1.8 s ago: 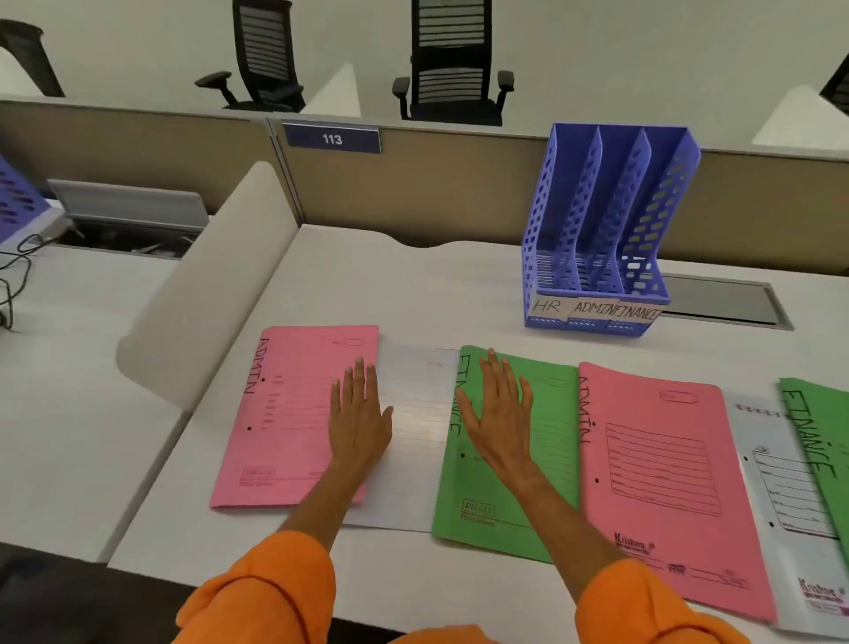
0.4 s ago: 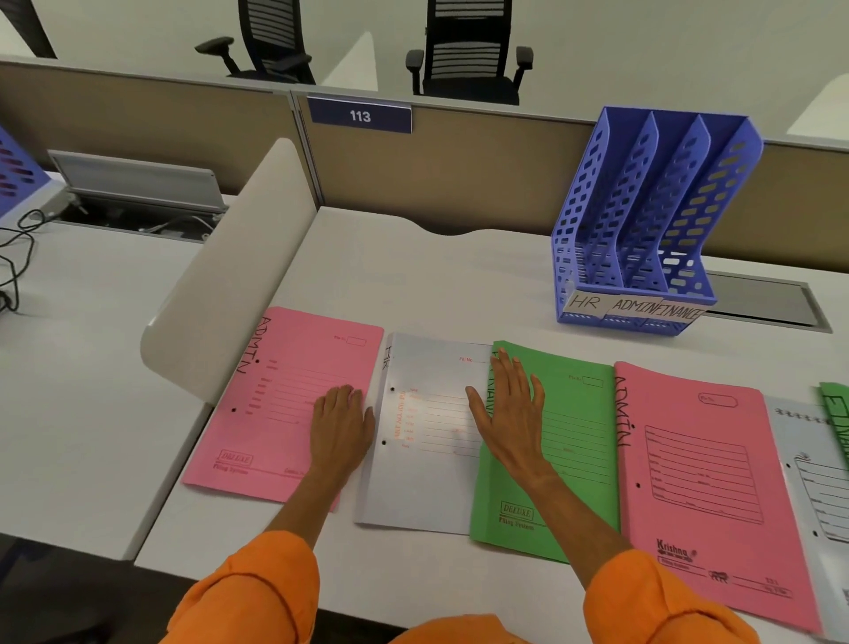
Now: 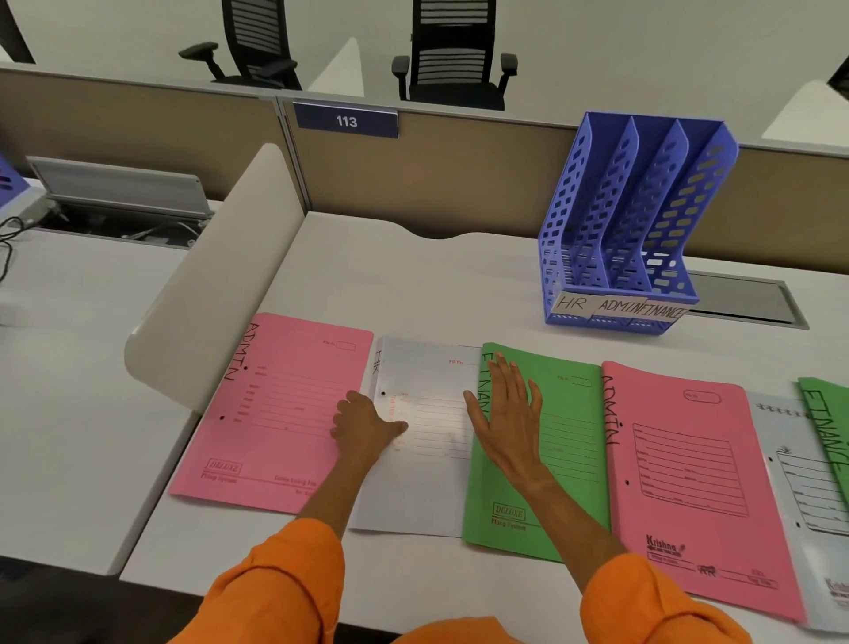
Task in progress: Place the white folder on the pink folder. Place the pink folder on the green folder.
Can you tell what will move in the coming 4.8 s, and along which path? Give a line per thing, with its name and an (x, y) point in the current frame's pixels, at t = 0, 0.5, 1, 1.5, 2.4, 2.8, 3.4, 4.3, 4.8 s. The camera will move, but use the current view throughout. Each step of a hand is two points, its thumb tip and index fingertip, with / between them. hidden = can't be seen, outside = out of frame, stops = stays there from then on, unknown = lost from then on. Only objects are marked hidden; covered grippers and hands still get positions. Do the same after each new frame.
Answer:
plain white HR folder: (421, 433) (425, 427) (416, 383) (420, 371) (391, 431) stops
left hand: (408, 426)/(356, 405) (402, 410)/(379, 400) (398, 366)/(372, 343) (381, 349)/(370, 338) (348, 426)/(319, 393) (354, 432)/(326, 401) (403, 402)/(373, 369) (584, 416)/(542, 379) (685, 444)/(645, 405)
right hand: (471, 394)/(495, 363) (482, 398)/(505, 367) (468, 387)/(490, 363) (484, 369)/(473, 375) (459, 450)/(457, 447) (469, 450)/(464, 446) (453, 408)/(477, 380) (624, 421)/(642, 394) (734, 447)/(744, 420)

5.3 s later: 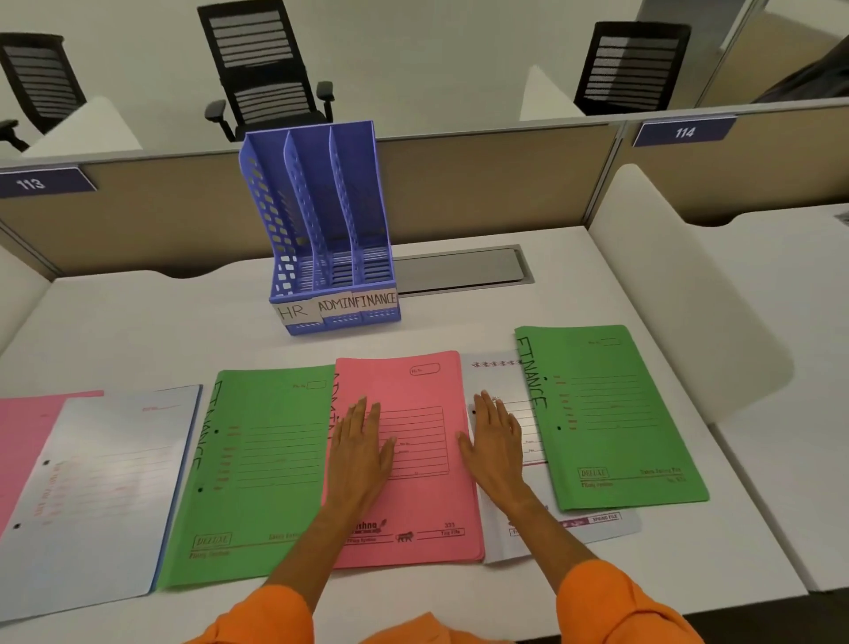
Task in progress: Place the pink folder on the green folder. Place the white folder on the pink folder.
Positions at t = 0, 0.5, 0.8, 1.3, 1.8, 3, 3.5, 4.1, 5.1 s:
pink Krishna ADMIN folder: (403, 450) (403, 450) (403, 450) (401, 453) (353, 448) stops
white Krishna HR folder: (531, 447) (531, 447) (531, 447) (531, 447) (531, 447) (531, 447) (520, 449) (492, 435) (307, 428)
left hand: (393, 438)/(375, 404) (412, 456)/(397, 419) (391, 452)/(374, 417) (363, 447)/(329, 447) (307, 441)/(294, 449) (468, 459)/(451, 447) (509, 457)/(479, 441) (460, 438)/(436, 419) (228, 421)/(222, 407)
right hand: (462, 429)/(481, 397) (474, 436)/(493, 406) (474, 433)/(495, 406) (478, 434)/(501, 408) (478, 435)/(499, 408) (506, 432)/(515, 411) (511, 429)/(514, 411) (511, 412)/(527, 400) (352, 413)/(353, 407)

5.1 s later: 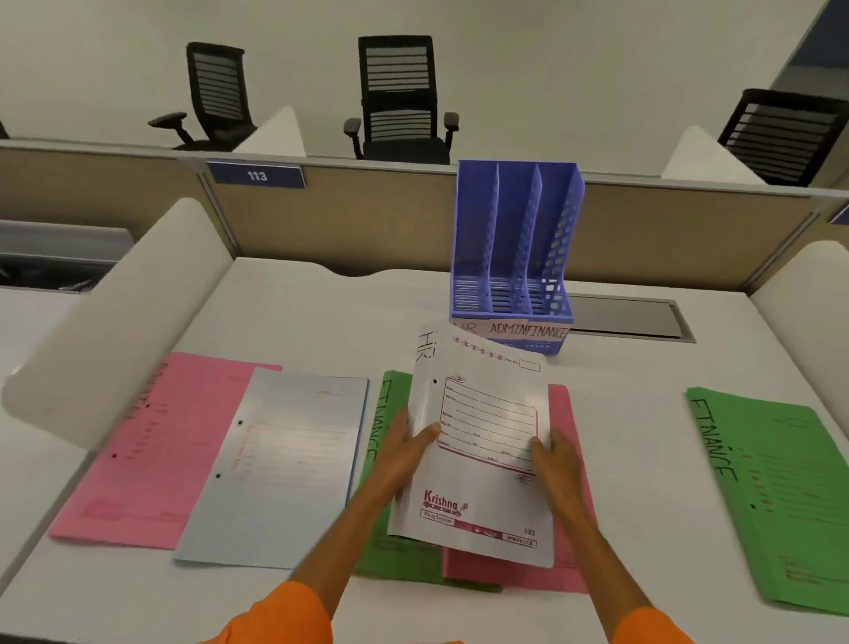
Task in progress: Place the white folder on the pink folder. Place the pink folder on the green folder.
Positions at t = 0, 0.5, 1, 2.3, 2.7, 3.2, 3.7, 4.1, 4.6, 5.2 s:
pink Deluxe ADMIN folder: (166, 449) (166, 449) (166, 449) (166, 449) (166, 449) (168, 445) (179, 449) (165, 443) (119, 397) (291, 378)
white Krishna HR folder: (480, 445) (331, 445) (286, 455) (295, 457) stops
left hand: (438, 425)/(422, 409) (277, 435)/(272, 434) (237, 443)/(234, 447) (263, 440)/(240, 424) (178, 465)/(147, 455) (134, 494)/(86, 482) (126, 497)/(81, 489) (102, 475)/(75, 475) (38, 425)/outside (211, 427)/(197, 405)
right hand: (538, 442)/(533, 435) (385, 443)/(386, 439) (345, 462)/(354, 438) (348, 448)/(366, 428) (334, 456)/(348, 437) (326, 455)/(339, 440) (333, 458)/(344, 443) (333, 461)/(343, 447) (325, 459)/(335, 444) (354, 386)/(359, 393)

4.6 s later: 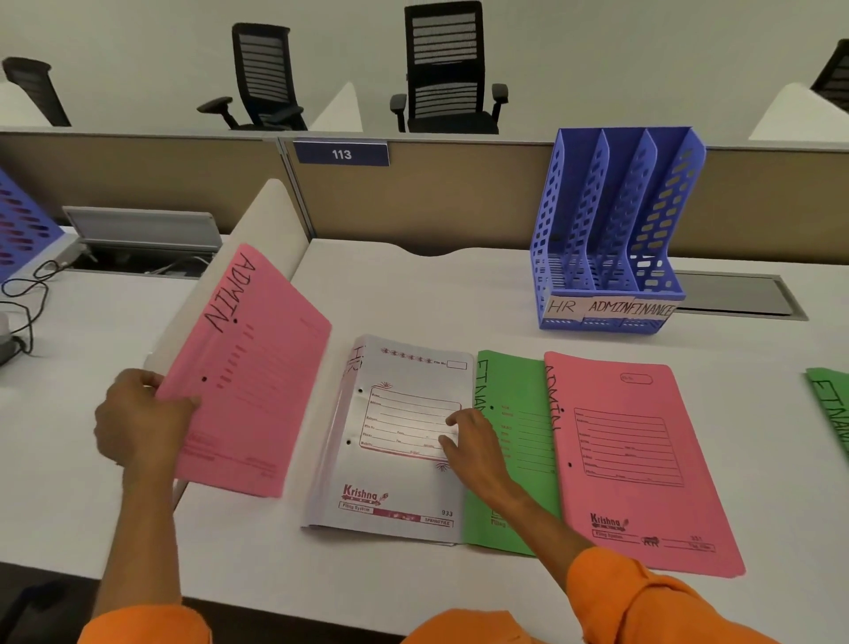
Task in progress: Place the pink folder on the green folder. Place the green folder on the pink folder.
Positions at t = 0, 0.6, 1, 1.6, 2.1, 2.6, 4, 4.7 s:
pink Deluxe ADMIN folder: (248, 374) (411, 357) (496, 381) (640, 431) (673, 449) (653, 456) (753, 468) (753, 467)
pink Krishna ADMIN folder: (629, 453) (629, 453) (629, 453) (629, 453) (629, 453) (629, 453) (643, 434) (655, 429)
left hand: (194, 400)/(159, 387) (355, 404)/(335, 382) (468, 424)/(434, 396) (604, 457)/(574, 437) (626, 484)/(602, 457) (606, 488)/(574, 461) (721, 499)/(673, 460) (655, 472)/(624, 441)
right hand: (442, 437)/(448, 422) (478, 365)/(474, 372) (564, 378)/(554, 392) (687, 431)/(685, 439) (722, 458)/(725, 460) (700, 459)/(709, 463) (802, 479)/(816, 485) (735, 446)/(752, 433)

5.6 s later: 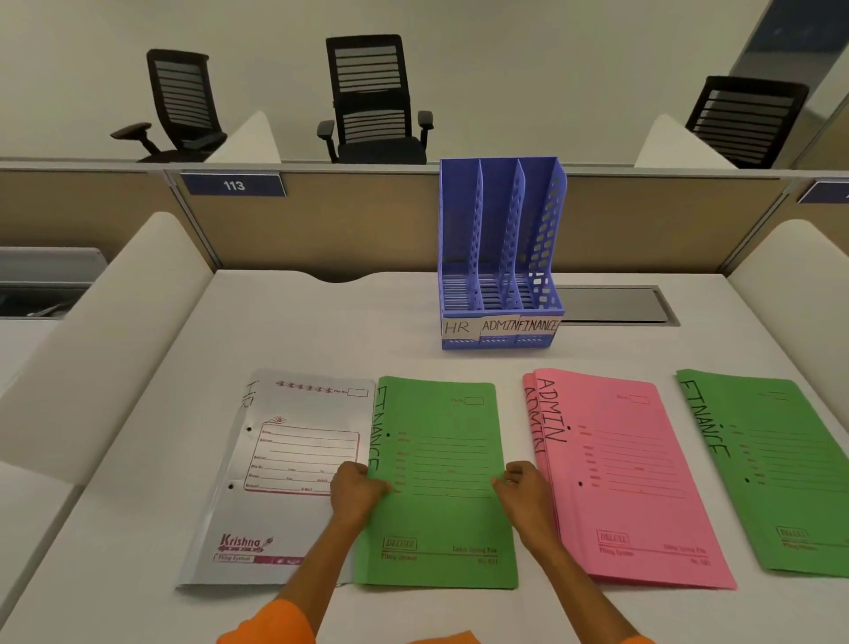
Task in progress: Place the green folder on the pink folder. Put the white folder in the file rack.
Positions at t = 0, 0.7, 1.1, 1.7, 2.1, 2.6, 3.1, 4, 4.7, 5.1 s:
green FINANCE folder: (436, 474) (445, 466) (441, 468) (484, 455) (575, 454) (710, 468) (788, 477) (786, 474) (761, 443) (761, 443)
left hand: (389, 490)/(378, 479) (409, 473)/(390, 467) (399, 469)/(385, 461) (450, 455)/(441, 442) (554, 462)/(546, 439) (686, 491)/(673, 453) (766, 507)/(759, 461) (766, 487)/(740, 454) (657, 450)/(618, 413) (556, 449)/(518, 413)
right hand: (498, 482)/(510, 469) (499, 483)/(509, 470) (493, 477)/(506, 466) (553, 450)/(565, 437) (658, 452)/(671, 439) (799, 476)/(817, 467) outside outside (688, 435)/(702, 419) (574, 437)/(589, 413)

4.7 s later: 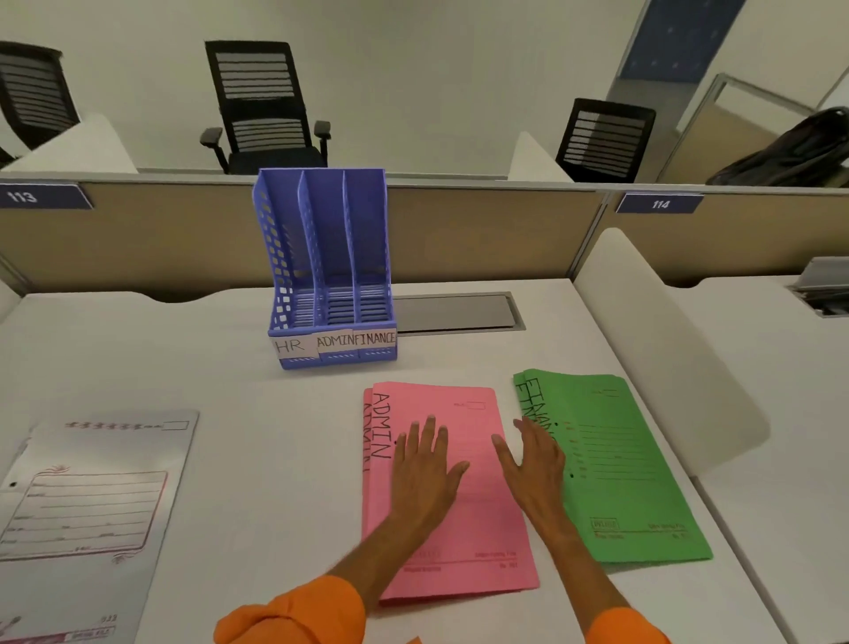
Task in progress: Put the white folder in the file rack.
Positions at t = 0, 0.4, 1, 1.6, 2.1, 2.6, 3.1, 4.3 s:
white Krishna HR folder: (77, 526) (77, 526) (77, 526) (124, 517) (123, 519) (119, 519) (131, 503) (243, 343)
left hand: (461, 458)/(435, 424) (354, 470)/(330, 434) (166, 486)/(151, 452) (9, 521)/outside (8, 519)/outside (14, 504)/outside (28, 481)/(2, 477) (197, 383)/(133, 364)
right hand: (493, 440)/(513, 421) (379, 454)/(403, 427) (236, 467)/(266, 436) (158, 535)/(193, 485) (114, 561)/(155, 507) (109, 565)/(150, 509) (110, 555)/(151, 508) (296, 410)/(278, 410)

